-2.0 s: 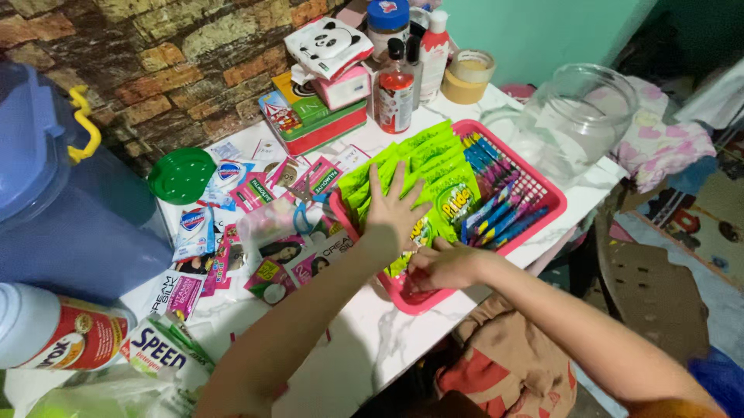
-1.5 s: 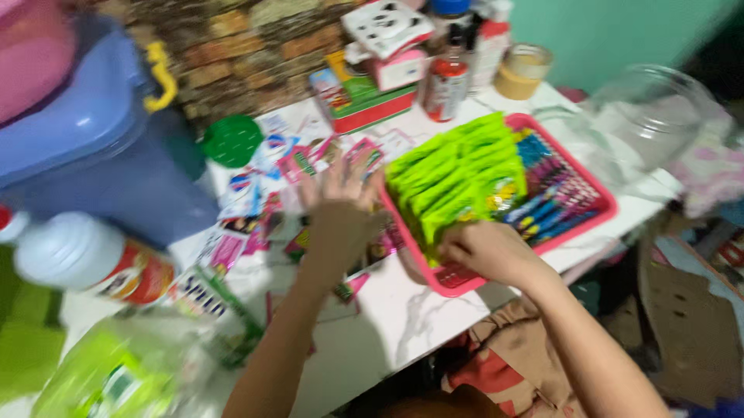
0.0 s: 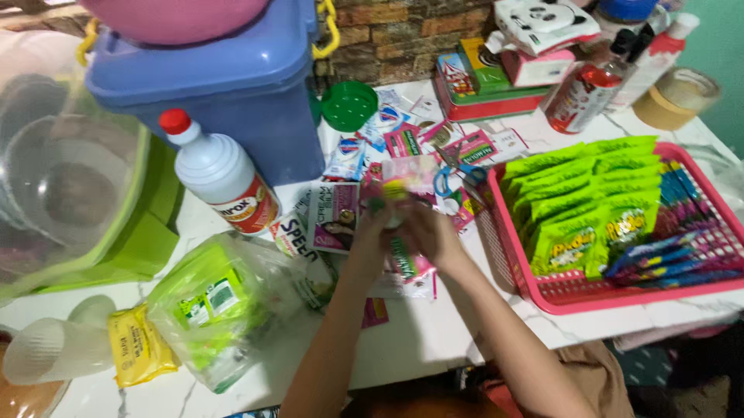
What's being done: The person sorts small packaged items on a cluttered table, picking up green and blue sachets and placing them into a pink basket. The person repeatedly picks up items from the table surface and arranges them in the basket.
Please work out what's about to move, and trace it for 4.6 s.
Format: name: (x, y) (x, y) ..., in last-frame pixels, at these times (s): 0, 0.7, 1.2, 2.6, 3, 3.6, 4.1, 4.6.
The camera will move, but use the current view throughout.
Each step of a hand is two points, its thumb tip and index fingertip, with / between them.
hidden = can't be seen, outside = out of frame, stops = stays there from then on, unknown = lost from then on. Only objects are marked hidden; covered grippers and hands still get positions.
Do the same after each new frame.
bunch of pink Palmolive sachets: (395, 226) (391, 231) (380, 223) (374, 208) (383, 222) (363, 202) (340, 187) (369, 169)
left hand: (388, 205)/(388, 202) (371, 197)/(387, 202) (377, 208)/(379, 194) (359, 195)/(373, 177) (378, 200)/(383, 200) (350, 197)/(371, 186) (342, 176)/(347, 170) (341, 140)/(363, 149)
right hand: (414, 210)/(413, 211) (447, 215)/(470, 182) (450, 175)/(457, 168) (374, 209)/(373, 178) (420, 165)/(432, 153) (369, 192)/(367, 187) (363, 232)/(356, 197) (469, 138)/(469, 129)

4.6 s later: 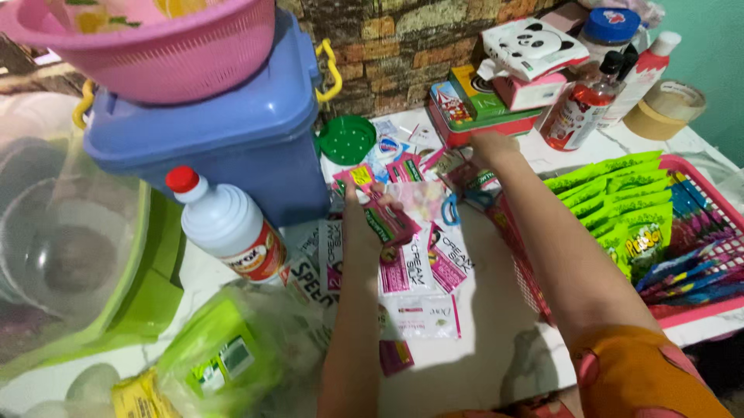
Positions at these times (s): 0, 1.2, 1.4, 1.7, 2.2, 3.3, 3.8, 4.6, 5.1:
bunch of pink Palmolive sachets: (379, 207) (387, 179) (386, 185) (403, 204) (404, 206) (417, 206) (376, 193) (353, 198) (355, 214)
left hand: (348, 179)/(371, 187) (359, 177)/(384, 175) (380, 176)/(385, 177) (405, 189)/(401, 180) (408, 189)/(403, 184) (383, 179)/(410, 183) (368, 180)/(374, 173) (345, 172)/(323, 156) (353, 184)/(349, 185)
right hand: (473, 165)/(470, 156) (415, 184)/(420, 177) (418, 189)/(426, 183) (416, 179)/(420, 162) (468, 148)/(460, 156) (453, 160)/(449, 149) (390, 180)/(400, 153) (403, 170)/(395, 170) (401, 162)/(411, 154)

